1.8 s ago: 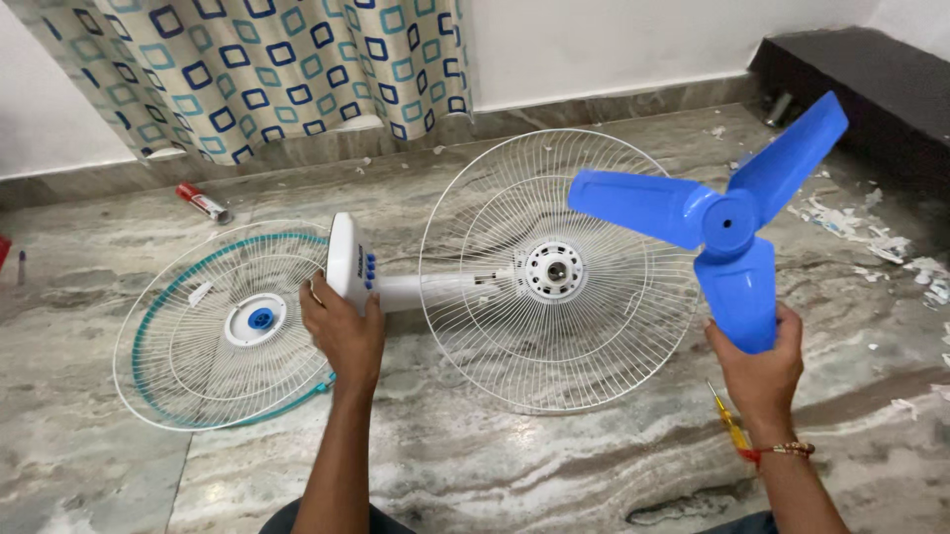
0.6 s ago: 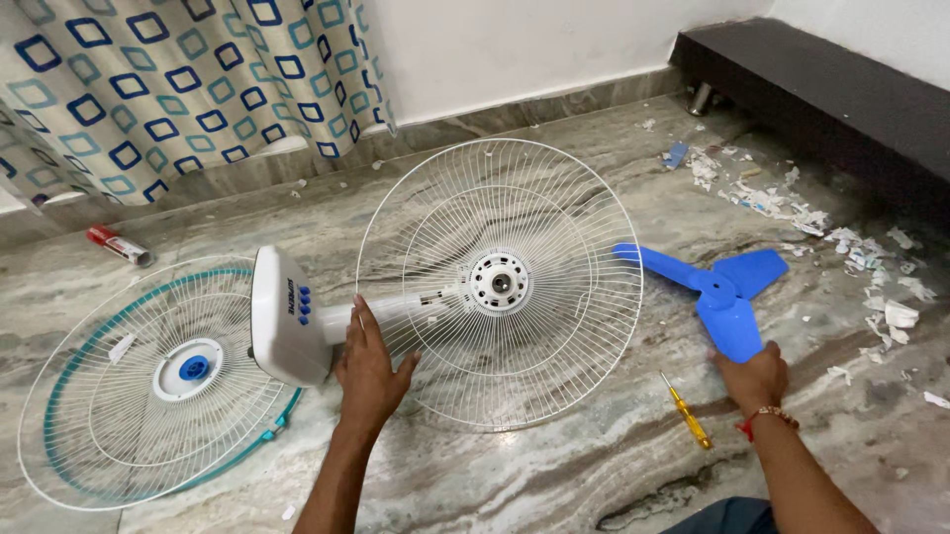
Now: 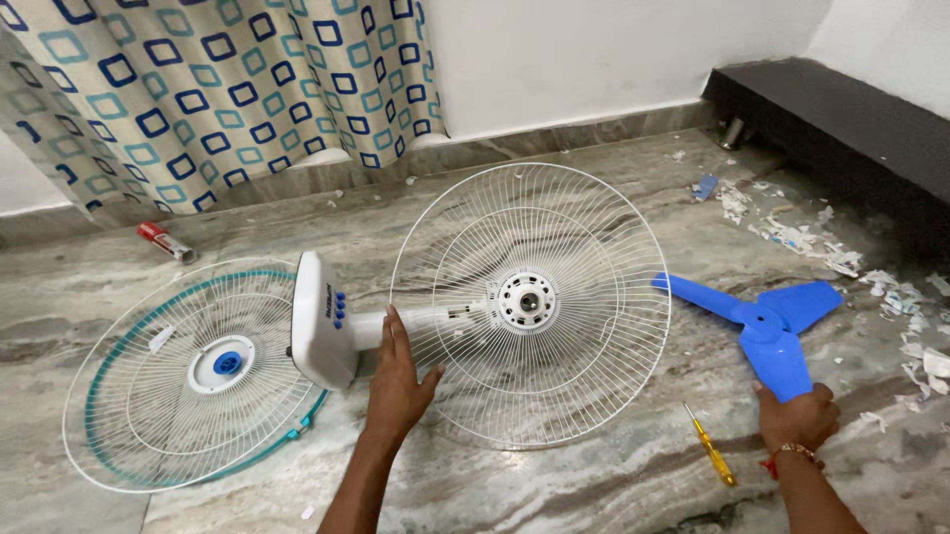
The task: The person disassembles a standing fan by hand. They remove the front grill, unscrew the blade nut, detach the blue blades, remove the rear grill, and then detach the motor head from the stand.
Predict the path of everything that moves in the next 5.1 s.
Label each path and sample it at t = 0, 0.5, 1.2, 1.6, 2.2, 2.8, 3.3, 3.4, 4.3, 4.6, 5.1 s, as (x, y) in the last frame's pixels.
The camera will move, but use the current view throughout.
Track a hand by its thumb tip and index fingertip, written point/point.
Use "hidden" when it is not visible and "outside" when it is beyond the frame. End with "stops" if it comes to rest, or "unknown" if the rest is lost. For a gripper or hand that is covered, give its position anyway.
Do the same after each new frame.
blue three-blade fan propeller: (762, 320) (763, 324) (780, 329) stops
left hand: (444, 366)/(385, 305) (444, 370)/(383, 308) (445, 371)/(384, 309) (445, 371)/(383, 310) (439, 363)/(386, 310) (446, 365)/(393, 314) (451, 375)/(398, 322) (451, 375)/(398, 320) (334, 349)/(290, 308) (334, 352)/(290, 308) (361, 342)/(301, 309)
right hand: (753, 380)/(818, 384) (757, 395)/(797, 387) (763, 395)/(818, 403) (740, 367)/(787, 356) (632, 377)/(659, 343) (590, 397)/(599, 355) (632, 373)/(655, 341) (636, 380)/(656, 345) (643, 390)/(661, 358) (643, 396)/(660, 363) (640, 391)/(690, 358)

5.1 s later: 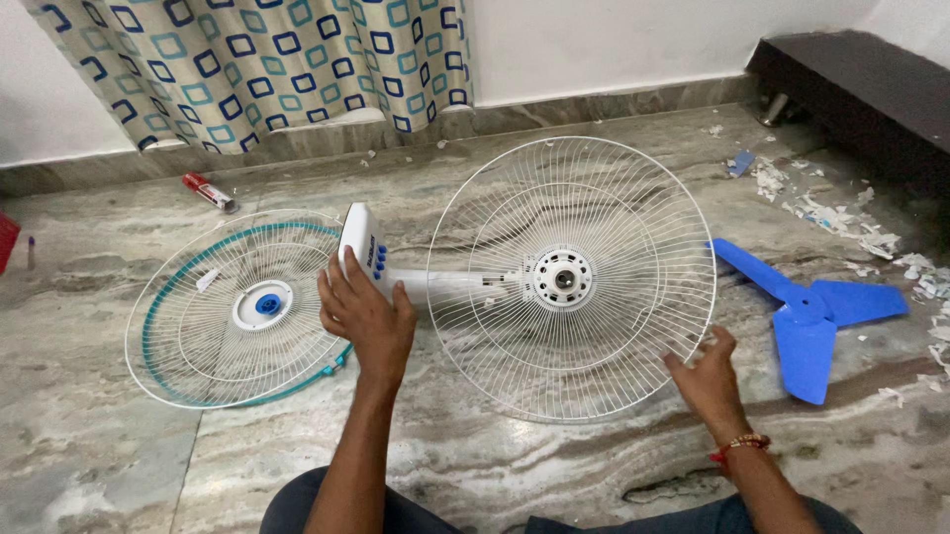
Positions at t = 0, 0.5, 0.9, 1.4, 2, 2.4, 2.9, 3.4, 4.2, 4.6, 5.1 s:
white grill lock nut: (564, 280) (564, 280) (564, 280) (546, 248) (563, 266) (567, 265) (565, 266) (562, 271) stops
left hand: (398, 288)/(344, 251) (485, 312)/(472, 262) (501, 329)/(497, 273) (515, 344)/(505, 278) (522, 343)/(508, 267) stops
right hand: (665, 355)/(718, 326) (686, 325)/(700, 298) (659, 290)/(671, 271) (550, 305)/(572, 264) (555, 306)/(574, 269) (558, 306)/(573, 269) (564, 306)/(567, 263) (571, 302)/(598, 264) (567, 304)/(569, 267) (563, 309)/(575, 265) (548, 306)/(583, 273)

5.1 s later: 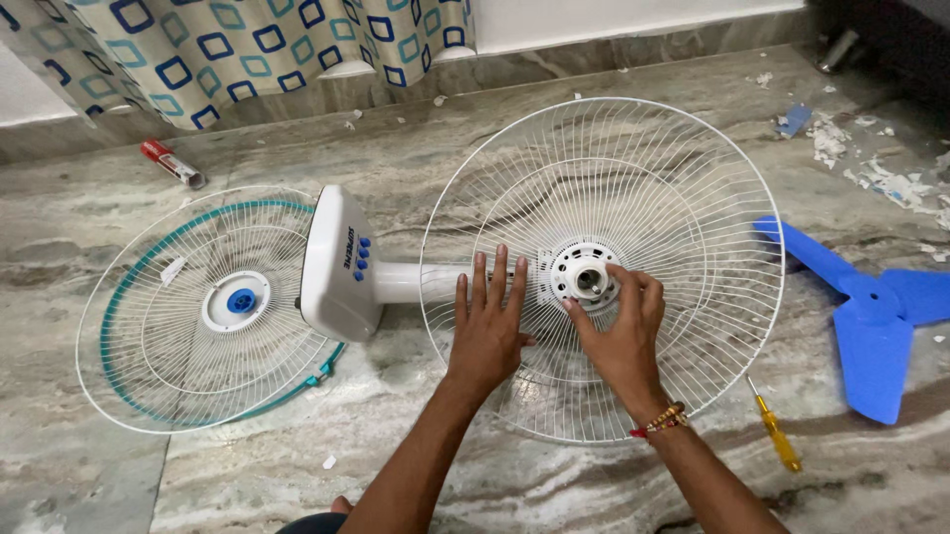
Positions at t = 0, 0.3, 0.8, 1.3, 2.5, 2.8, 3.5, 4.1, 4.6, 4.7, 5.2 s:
left hand: (534, 340)/(522, 260) (534, 339)/(520, 261) (533, 341)/(520, 262) (532, 346)/(521, 267) (577, 303)/(573, 255) (548, 329)/(551, 267) (493, 298)/(430, 230) (502, 304)/(420, 236) stops
right hand: (567, 308)/(610, 268) (566, 297)/(611, 267) (584, 311)/(585, 259) (634, 340)/(639, 284) (691, 336)/(774, 295) (687, 326)/(785, 285) (586, 317)/(626, 279) (573, 302)/(599, 263) (581, 296)/(600, 257) (580, 290)/(613, 255) (569, 291)/(605, 261)

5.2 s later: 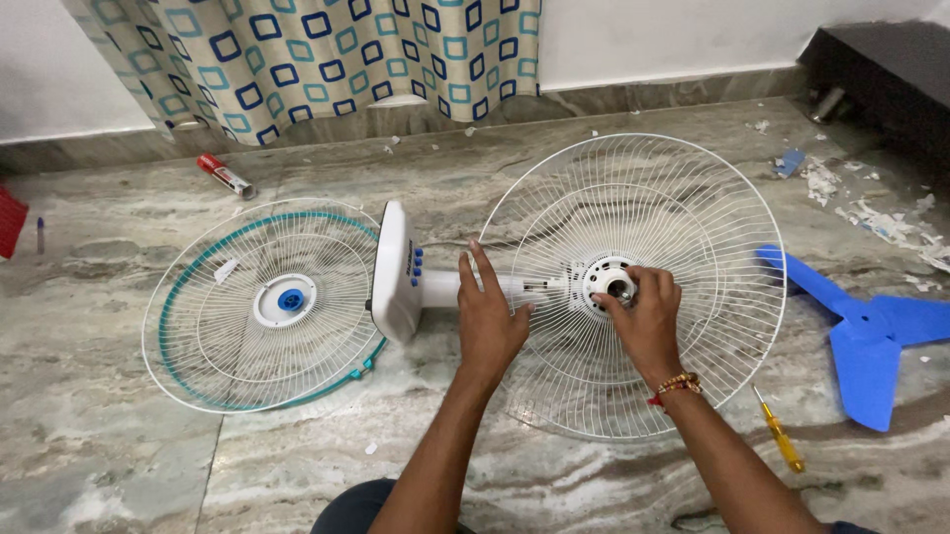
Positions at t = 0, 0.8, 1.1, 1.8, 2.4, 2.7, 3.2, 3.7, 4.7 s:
left hand: (531, 307)/(468, 240) (521, 293)/(468, 234) (526, 294)/(470, 234) (477, 256)/(426, 228) (532, 280)/(469, 229) stops
right hand: (595, 299)/(629, 273) (591, 306)/(634, 280) (596, 294)/(631, 281) (605, 290)/(643, 280) (596, 297)/(617, 275) (598, 305)/(630, 268) (594, 284)/(635, 285) (596, 314)/(604, 273) (600, 322)/(603, 277)

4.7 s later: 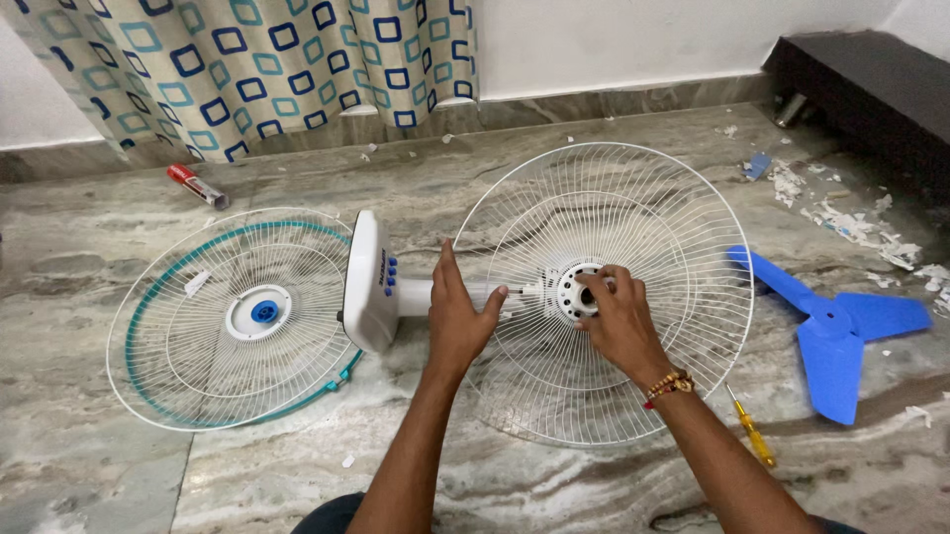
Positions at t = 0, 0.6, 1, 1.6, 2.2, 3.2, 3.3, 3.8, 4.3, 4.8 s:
right hand: (576, 324)/(578, 281) (571, 304)/(607, 279) (586, 317)/(580, 278) (564, 300)/(608, 287) (571, 325)/(580, 282) (572, 316)/(589, 277) (571, 307)/(606, 272) (590, 311)/(573, 289) (568, 311)/(594, 269) (571, 308)/(593, 279)

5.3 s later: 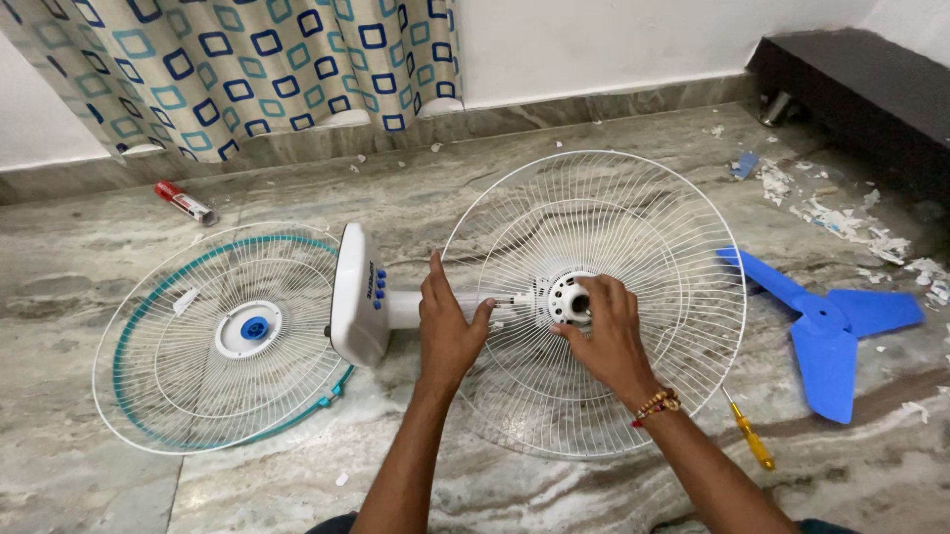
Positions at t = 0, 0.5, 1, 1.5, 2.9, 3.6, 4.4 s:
right hand: (559, 332)/(582, 285) (565, 316)/(590, 287) (562, 330)/(578, 282) (558, 306)/(599, 294) (580, 322)/(567, 298) (561, 310)/(592, 291) (563, 303)/(597, 291)

